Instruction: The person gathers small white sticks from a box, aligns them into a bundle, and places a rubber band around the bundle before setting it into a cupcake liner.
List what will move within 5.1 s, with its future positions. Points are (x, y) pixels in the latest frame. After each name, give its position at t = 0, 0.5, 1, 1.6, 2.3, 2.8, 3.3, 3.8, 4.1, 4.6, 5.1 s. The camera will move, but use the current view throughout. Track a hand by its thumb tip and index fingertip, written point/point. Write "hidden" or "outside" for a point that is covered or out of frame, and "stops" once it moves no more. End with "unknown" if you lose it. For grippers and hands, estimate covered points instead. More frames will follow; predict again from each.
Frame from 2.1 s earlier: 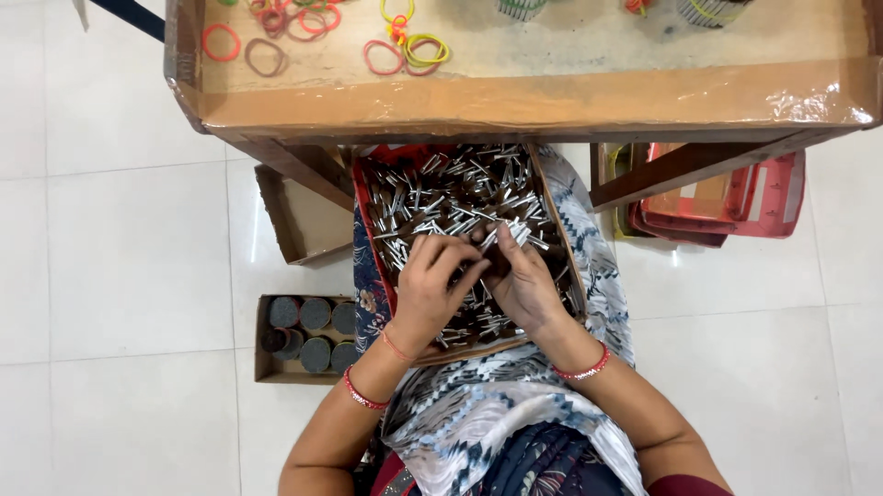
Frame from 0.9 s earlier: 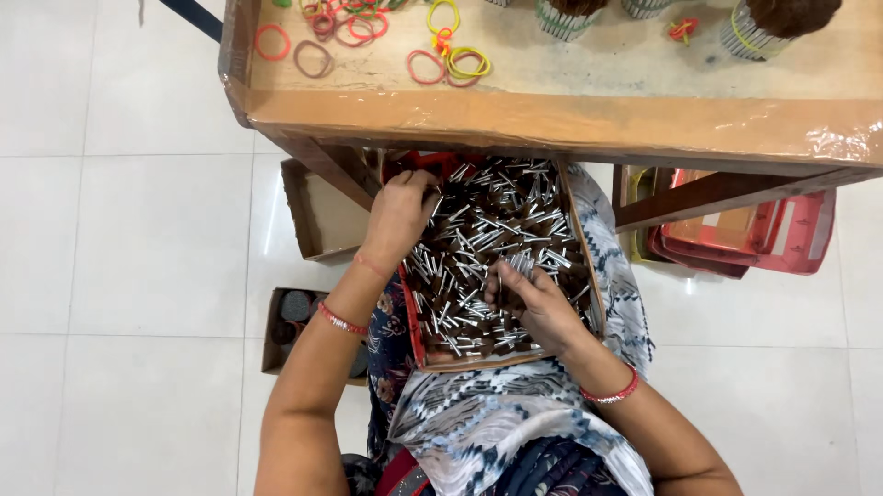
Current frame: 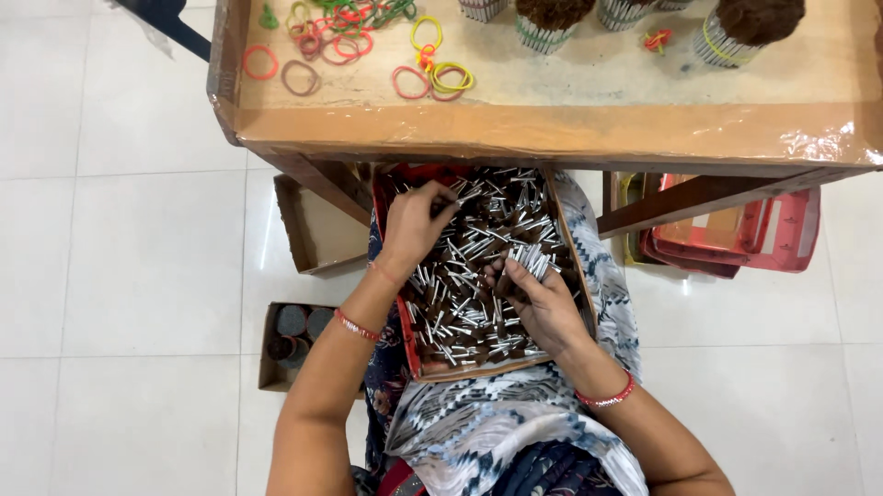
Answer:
bundle of white sticks with brown bristles: (524, 267) (510, 278) (523, 274) (532, 254) (517, 285) (530, 256) (539, 257) (539, 249) (545, 251) (515, 270) (518, 301)
left hand: (458, 210)/(452, 198) (512, 313)/(525, 245) (499, 165)/(491, 149) (503, 260)/(499, 244) (489, 249)/(493, 217) (494, 244)/(494, 231) (511, 185)/(493, 170) (508, 256)/(509, 239) (486, 268)/(486, 253) (492, 265)/(500, 243) (516, 335)/(536, 280)
right hand: (514, 263)/(503, 261) (496, 276)/(487, 264) (507, 270)/(497, 275) (520, 249)/(511, 245) (502, 284)/(491, 285) (524, 251)/(509, 246) (531, 247)/(519, 250) (524, 243)/(515, 236) (532, 244)/(520, 246) (504, 274)/(493, 267) (500, 302)/(491, 283)

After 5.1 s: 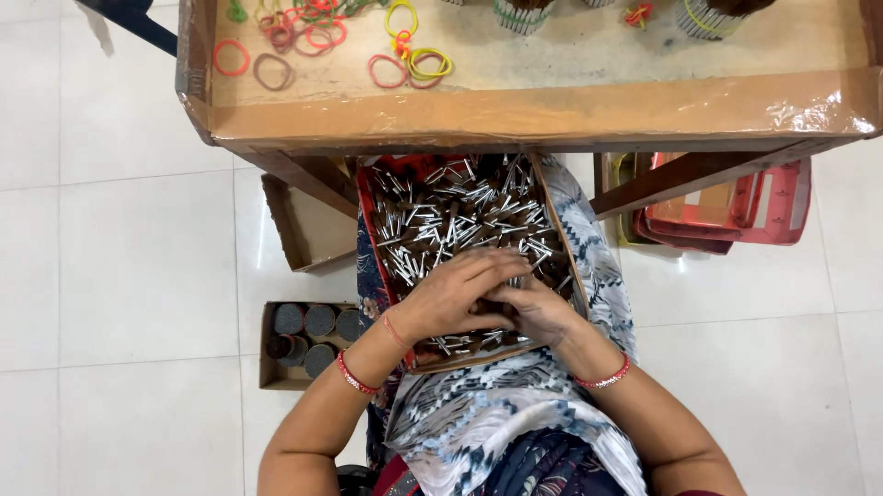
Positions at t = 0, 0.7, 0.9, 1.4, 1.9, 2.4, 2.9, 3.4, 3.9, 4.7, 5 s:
bundle of white sticks with brown bristles: (508, 285) (518, 247) (522, 243) (518, 257) (526, 247) (525, 252) (539, 244) (519, 247) (508, 249) (508, 251) (499, 262)
left hand: (507, 320)/(523, 263) (480, 244)/(479, 233) (476, 258)/(478, 243) (473, 185)/(469, 176) (488, 245)/(499, 225) (488, 169)/(468, 154) (477, 186)/(468, 175) (485, 261)/(475, 231) (478, 245)/(482, 233) (477, 250)/(474, 237) (503, 305)/(506, 220)
right hand: (491, 287)/(481, 269) (509, 247)/(497, 239) (508, 239)/(496, 235) (503, 261)/(495, 258) (519, 240)/(505, 239) (505, 253)/(501, 240) (519, 241)/(515, 227) (500, 249)/(494, 241) (491, 254)/(479, 245) (493, 254)/(480, 251) (486, 272)/(477, 269)

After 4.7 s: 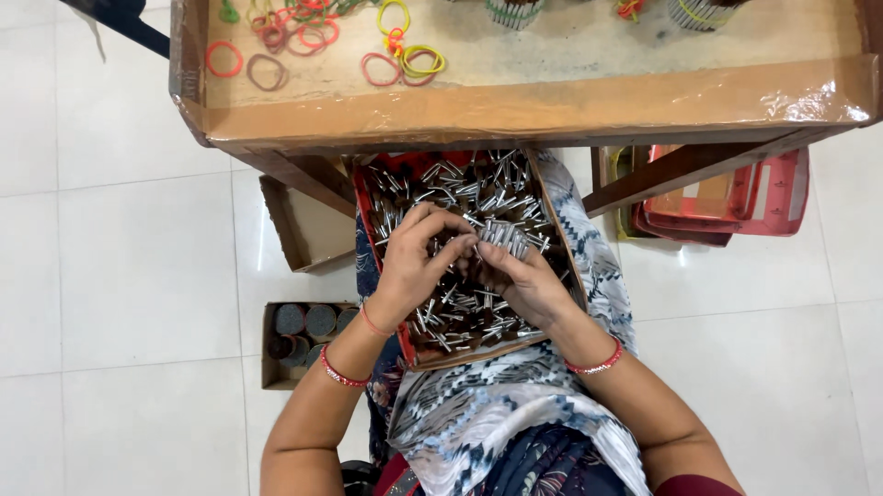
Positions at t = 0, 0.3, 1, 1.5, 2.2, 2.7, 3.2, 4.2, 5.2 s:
bundle of white sticks with brown bristles: (504, 244) (495, 255) (494, 264) (487, 246) (496, 240) (486, 253) (483, 273) (493, 243) (503, 247)
left hand: (472, 243)/(469, 230) (499, 297)/(498, 212) (368, 177)/(377, 162) (448, 252)/(442, 239) (462, 260)/(455, 248) (454, 286)/(469, 270) (481, 312)/(491, 241) (456, 249)/(458, 237) (474, 259)/(462, 244)
right hand: (489, 248)/(475, 244) (482, 266)/(473, 263) (478, 273)/(473, 266) (473, 247)/(467, 241) (478, 239)/(469, 235) (484, 247)/(472, 251) (468, 282)/(463, 265) (485, 241)/(476, 242) (483, 241)/(480, 230)

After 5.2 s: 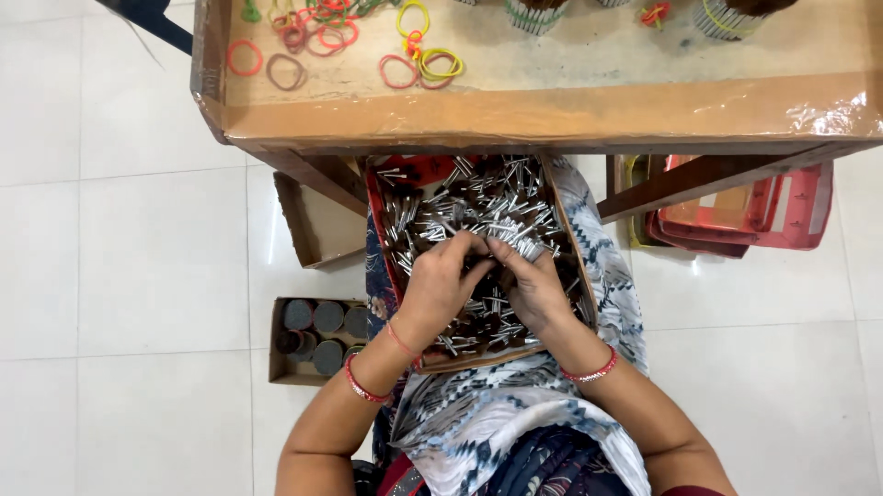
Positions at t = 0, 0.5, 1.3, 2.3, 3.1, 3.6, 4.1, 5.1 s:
bundle of white sticks with brown bristles: (517, 251) (510, 259) (515, 254) (523, 272) (529, 256) (537, 247) (538, 248) (524, 264)
left hand: (489, 262)/(477, 247) (489, 239)/(480, 224) (466, 264)/(474, 251) (469, 215)/(469, 193) (433, 173)/(446, 157) (494, 213)/(497, 197) (500, 160)/(488, 147) (525, 307)/(539, 233)
right hand: (498, 244)/(495, 232) (490, 264)/(486, 247) (499, 264)/(491, 251) (501, 284)/(496, 276) (509, 262)/(506, 253) (517, 248)/(512, 241) (518, 250)/(514, 244) (503, 277)/(499, 257)

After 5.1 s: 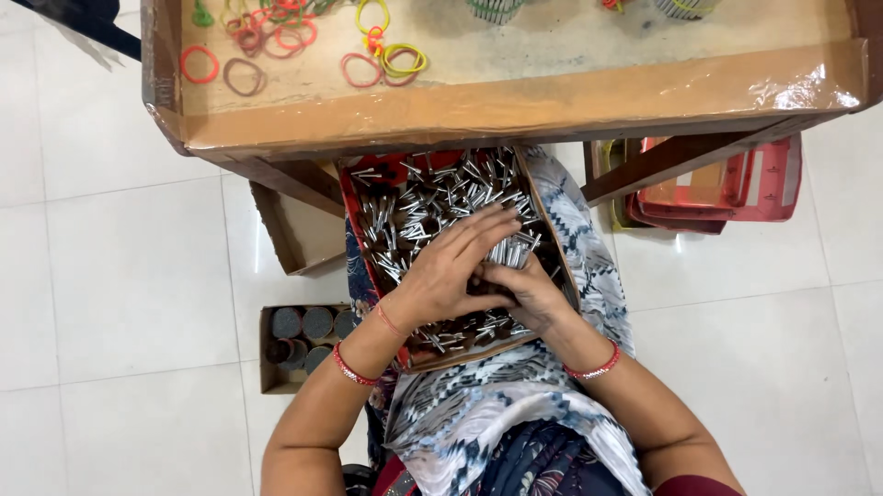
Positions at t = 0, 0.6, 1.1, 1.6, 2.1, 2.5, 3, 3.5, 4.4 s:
bundle of white sticks with brown bristles: (506, 256) (505, 262) (488, 228) (487, 233) (483, 240) (487, 249) (492, 250) (494, 256) (511, 231)
left hand: (509, 299)/(516, 224) (413, 185)/(416, 170) (437, 228)/(442, 217) (397, 189)/(368, 167) (397, 197)/(395, 178) (454, 291)/(470, 275) (456, 257)/(463, 241) (487, 306)/(494, 214) (471, 260)/(467, 247)
right hand: (487, 270)/(482, 250) (487, 272)/(486, 262) (466, 238)/(469, 220) (469, 243)/(468, 232) (468, 247)/(464, 239) (475, 246)/(467, 251) (474, 263)/(470, 247) (475, 267)/(472, 243) (494, 232)/(490, 234)

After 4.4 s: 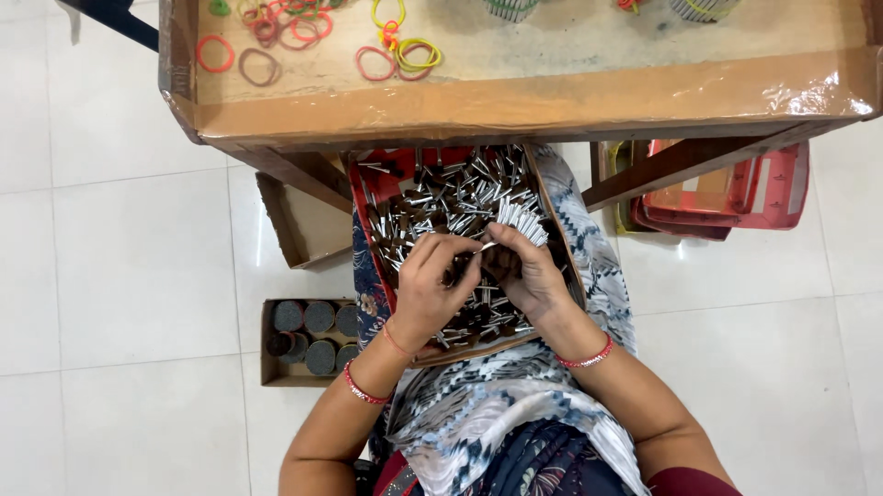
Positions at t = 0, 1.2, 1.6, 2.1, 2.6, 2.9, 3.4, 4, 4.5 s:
bundle of white sticks with brown bristles: (517, 230) (497, 266) (508, 259) (501, 254) (515, 245) (507, 239) (510, 243) (507, 271) (517, 264)
left hand: (478, 258)/(475, 245) (494, 308)/(511, 236) (403, 177)/(394, 159) (468, 282)/(478, 267) (416, 211)/(404, 205) (466, 250)/(458, 238) (457, 257)/(460, 238) (504, 313)/(523, 241) (456, 229)/(452, 205)
right hand: (501, 231)/(496, 232) (480, 279)/(473, 260) (490, 278)/(487, 263) (501, 254)/(492, 259) (495, 256)/(494, 247) (489, 247)/(490, 235) (492, 255)/(488, 241) (485, 290)/(477, 260) (496, 286)/(492, 265)

